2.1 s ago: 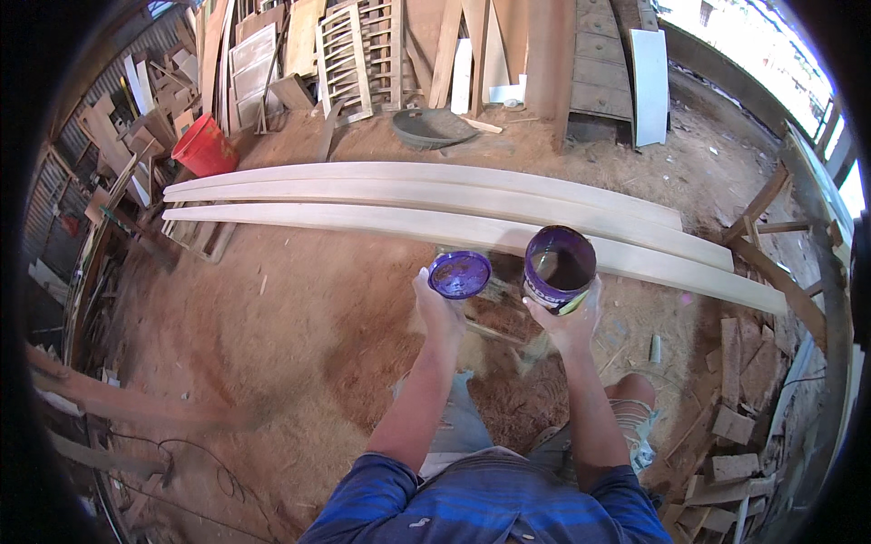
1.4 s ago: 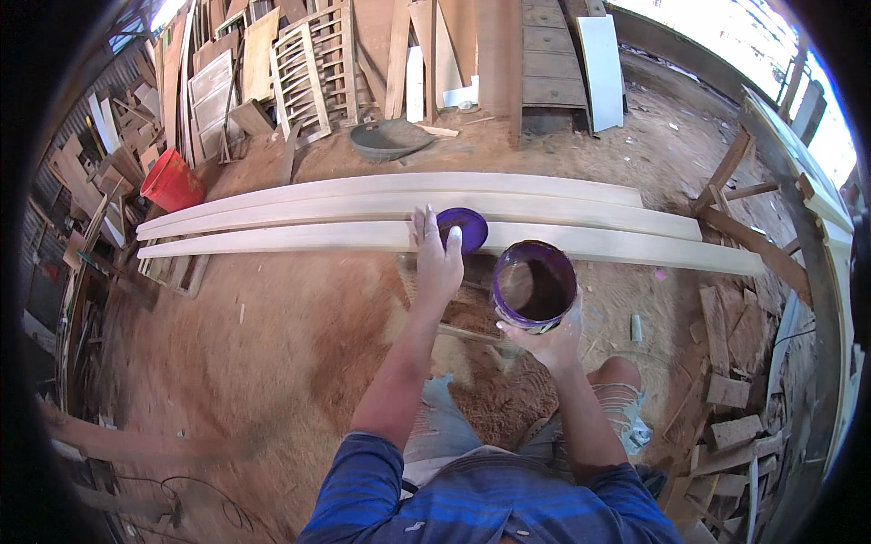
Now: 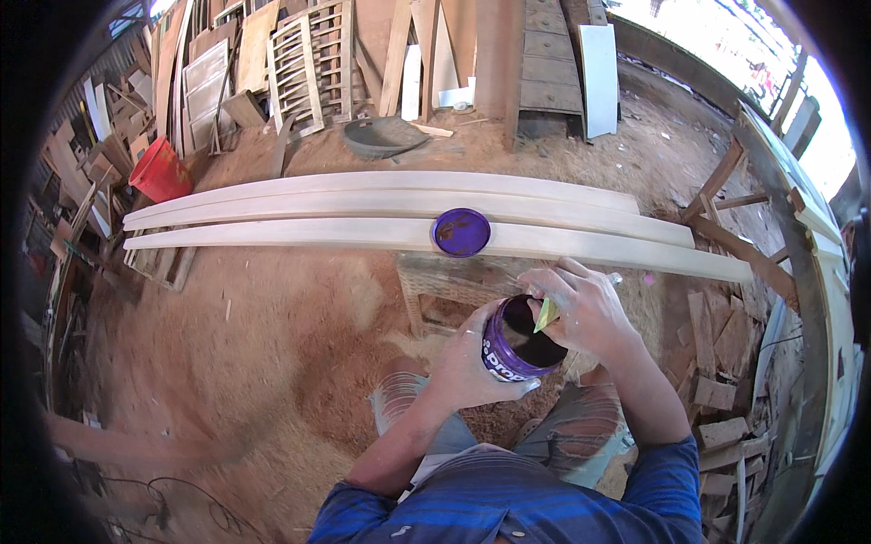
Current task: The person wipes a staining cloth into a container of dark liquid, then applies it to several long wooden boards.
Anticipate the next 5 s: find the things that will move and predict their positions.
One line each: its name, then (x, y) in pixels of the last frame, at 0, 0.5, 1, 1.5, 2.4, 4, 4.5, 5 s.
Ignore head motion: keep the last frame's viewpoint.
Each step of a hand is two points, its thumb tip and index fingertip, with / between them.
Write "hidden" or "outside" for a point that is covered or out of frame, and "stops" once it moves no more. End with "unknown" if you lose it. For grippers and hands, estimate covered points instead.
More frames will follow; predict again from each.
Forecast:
purple plastic tub: (523, 340) (525, 338) (519, 338) (522, 352) (523, 351) (527, 380) (506, 358) (519, 391)
small yellow-green scraper card: (546, 314) (542, 313) (625, 301) (599, 317) (566, 328) (562, 317) (683, 306) (571, 316)
left hand: (531, 383)/(501, 302) (533, 380)/(502, 302) (528, 383)/(494, 305) (522, 399)/(505, 310) (525, 398)/(513, 312) (522, 416)/(519, 335) (507, 397)/(488, 318) (515, 427)/(514, 348)
right hand: (542, 319)/(526, 279) (539, 317)/(535, 286) (593, 299)/(602, 284) (567, 324)/(582, 294) (538, 318)/(539, 299) (539, 354)/(539, 325) (641, 341)/(648, 305) (548, 341)/(548, 308)

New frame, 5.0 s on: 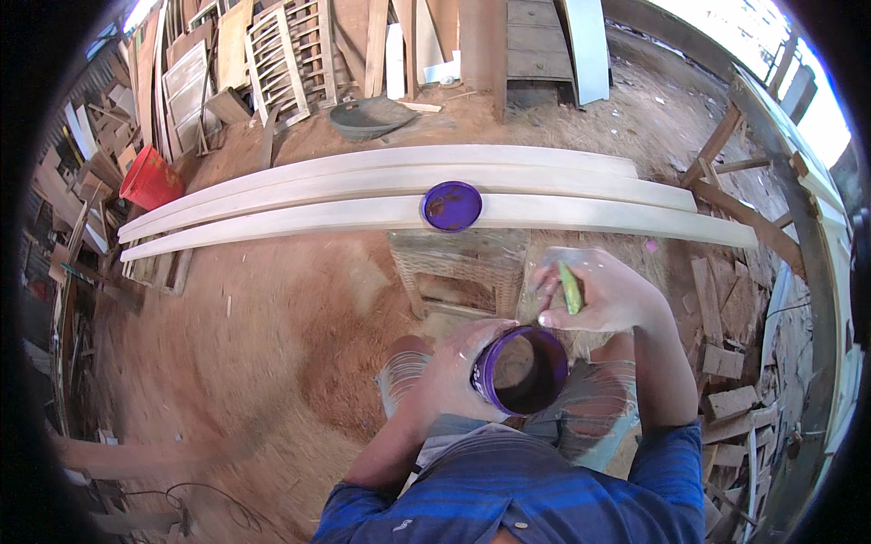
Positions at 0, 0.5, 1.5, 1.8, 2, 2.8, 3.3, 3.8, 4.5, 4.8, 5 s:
purple plastic tub: (521, 370) (522, 386) (488, 379) (495, 367) (496, 366) (452, 342) (444, 305) (453, 313) (453, 314) stops
small yellow-green scraper card: (570, 288) (533, 307) (591, 308) (559, 298) (528, 302) (564, 292) (536, 331) (537, 351) (539, 357) (538, 366) (560, 333)
left hand: (519, 407)/(513, 325) (515, 420)/(515, 344) (489, 425)/(475, 333) (497, 411)/(486, 326) (497, 406)/(485, 324) (465, 396)/(436, 303) (466, 351)/(435, 269) (467, 361)/(443, 270) (469, 367)/(443, 271) (470, 374)/(438, 275) (468, 361)/(418, 274)
right hand: (548, 316)/(546, 281) (530, 343)/(517, 313) (571, 347)/(567, 307) (531, 338)/(533, 302) (516, 331)/(517, 298) (532, 329)/(538, 300) (503, 307)/(520, 302) (517, 330)/(520, 322) (518, 335)/(528, 328) (518, 347)/(533, 343) (514, 327)/(539, 324)

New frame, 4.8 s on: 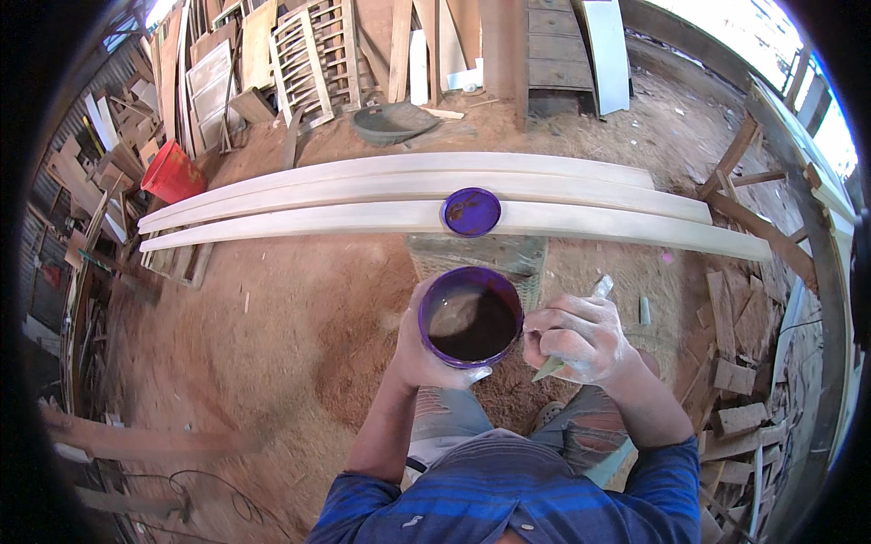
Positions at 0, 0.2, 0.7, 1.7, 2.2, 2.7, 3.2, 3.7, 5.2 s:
purple plastic tub: (470, 318) (467, 321) (466, 323) (456, 310) (464, 313) (466, 315) (457, 316) (493, 354) (514, 387)
small yellow-green scraper card: (548, 369) (571, 337) (565, 294) (554, 361) (546, 351) (537, 348) (581, 323) (597, 272) (568, 302)
left hand: (482, 374)/(456, 277) (481, 361)/(436, 274) (479, 351)/(434, 282) (482, 361)/(447, 275) (483, 364)/(452, 276) (482, 360)/(456, 276) (467, 366)/(455, 282) (485, 409)/(486, 306) (508, 411)/(502, 341)
right hand: (530, 349)/(544, 346) (527, 330)/(551, 327) (522, 324)/(548, 296) (520, 322)/(545, 335) (520, 328)/(532, 323) (518, 336)/(528, 325) (546, 319)/(554, 300) (579, 280)/(582, 251) (541, 342)/(545, 317)

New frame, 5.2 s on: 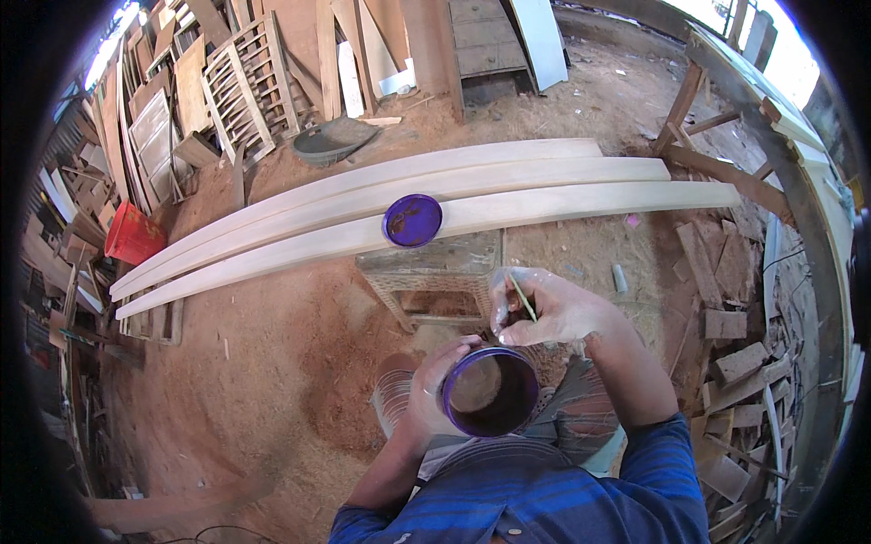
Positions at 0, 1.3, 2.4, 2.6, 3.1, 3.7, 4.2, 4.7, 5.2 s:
purple plastic tub: (489, 392) (479, 358) (484, 347) (484, 348) (483, 336) (475, 325) (476, 313) (524, 326) (614, 273)
small yellow-green scraper card: (523, 298) (555, 303) (555, 297) (562, 292) (580, 296) (571, 316) (563, 299) (537, 323) (578, 290)
left hand: (490, 416)/(465, 348) (495, 390)/(457, 322) (496, 377)/(465, 313) (497, 379)/(465, 314) (499, 372)/(462, 301) (494, 356)/(453, 292) (502, 354)/(455, 280) (495, 297)/(492, 278) (592, 283)/(556, 208)
right hand: (501, 346)/(502, 318) (525, 328)/(540, 299) (523, 322)/(537, 294) (527, 318)/(540, 293) (540, 324)/(551, 300) (539, 340)/(554, 313) (531, 309)/(543, 298) (514, 330)/(527, 324) (531, 395)/(545, 385)

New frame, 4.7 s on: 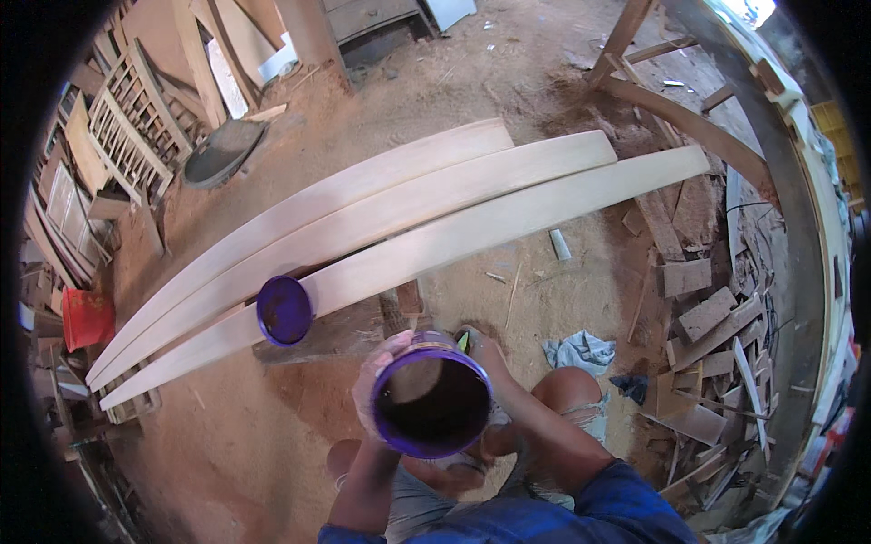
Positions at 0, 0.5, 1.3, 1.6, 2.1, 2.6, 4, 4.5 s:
purple plastic tub: (431, 398) (465, 521) hidden hidden hidden hidden hidden hidden
small yellow-green scraper card: (463, 341) (499, 373) hidden hidden hidden hidden hidden hidden
left hand: (392, 376)/(387, 345) (443, 513)/(371, 471) unknown
right hand: (437, 359)/(453, 343) (469, 421)/(483, 404) (608, 353)/(619, 288) (234, 513)/(268, 498) outside/(315, 516) outside (795, 391)/(789, 394) (799, 355)/(797, 356)

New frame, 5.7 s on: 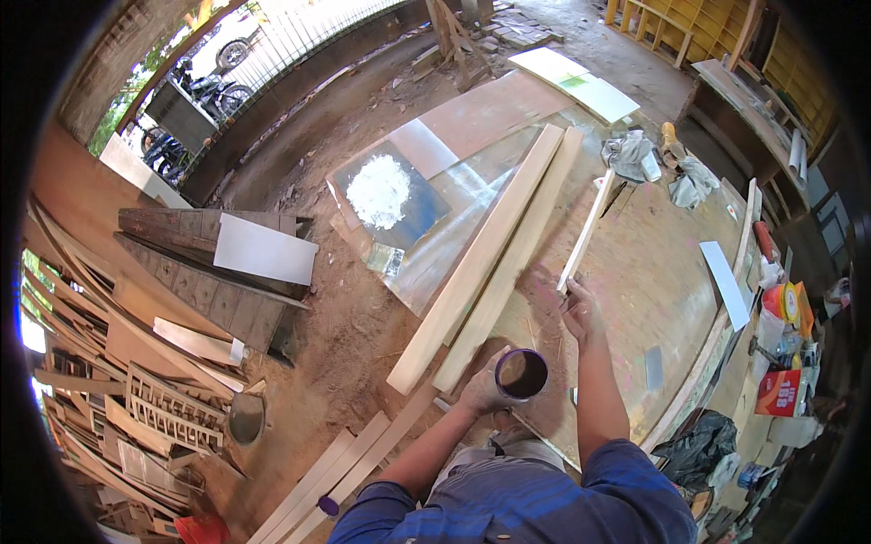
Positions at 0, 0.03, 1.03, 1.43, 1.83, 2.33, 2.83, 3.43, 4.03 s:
narrow pale wooden stick: (587, 231) (586, 228) (311, 428) (351, 473) (321, 507) (373, 489) (404, 476) (439, 426) (586, 314)
left hand: (523, 397)/(514, 353) (521, 397)/(511, 353) (332, 452)/(338, 438) (290, 470)/(292, 456) (260, 484)/(274, 479) (296, 483)/(305, 465) (322, 458)/(316, 467) (366, 455)/(352, 449) (459, 473)/(455, 461)
right hand: (570, 279)/(564, 270) (569, 281)/(563, 270) (410, 485)/(418, 479) (454, 504)/(454, 494) (491, 482)/(504, 472) (430, 505)/(437, 496) (461, 493)/(471, 482) (497, 464)/(496, 463) (587, 352)/(559, 358)

